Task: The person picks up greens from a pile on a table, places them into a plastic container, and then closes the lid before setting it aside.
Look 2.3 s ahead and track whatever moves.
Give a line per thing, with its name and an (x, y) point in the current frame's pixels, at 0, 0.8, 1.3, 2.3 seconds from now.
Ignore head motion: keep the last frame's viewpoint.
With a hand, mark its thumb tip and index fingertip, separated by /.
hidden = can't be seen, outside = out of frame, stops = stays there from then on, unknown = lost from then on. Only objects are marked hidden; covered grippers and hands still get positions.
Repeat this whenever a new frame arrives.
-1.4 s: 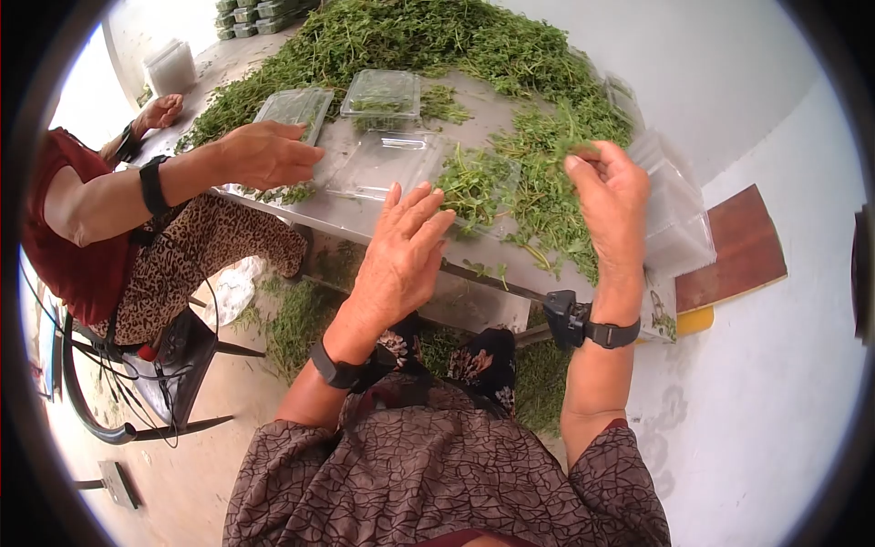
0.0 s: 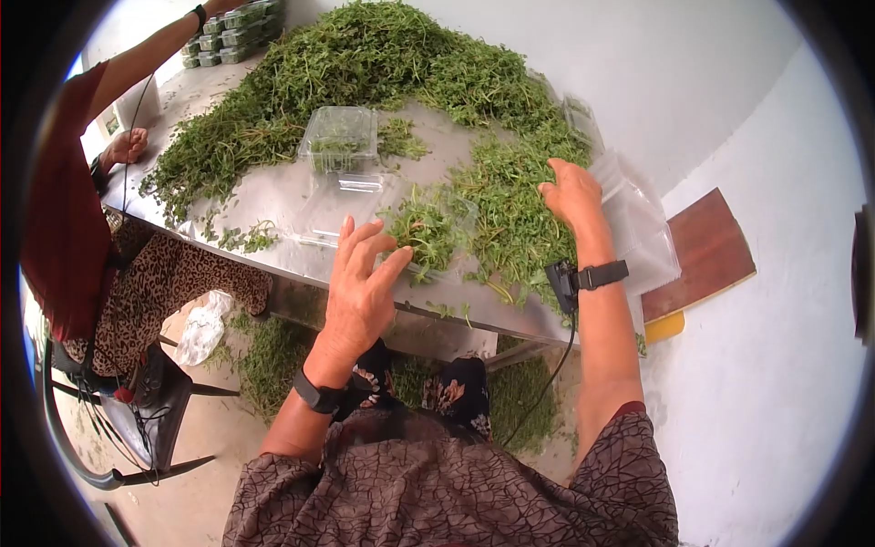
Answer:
sprig of leafy greens: (550, 178) (552, 200) (532, 214) (526, 238)
left hand: (377, 271)/(408, 250) (380, 266)/(407, 246) (376, 265)/(404, 247) (524, 256)/(510, 181)
right hand: (543, 181)/(554, 164) (546, 183)/(548, 175) (530, 216)/(533, 196) (536, 221)/(537, 206)

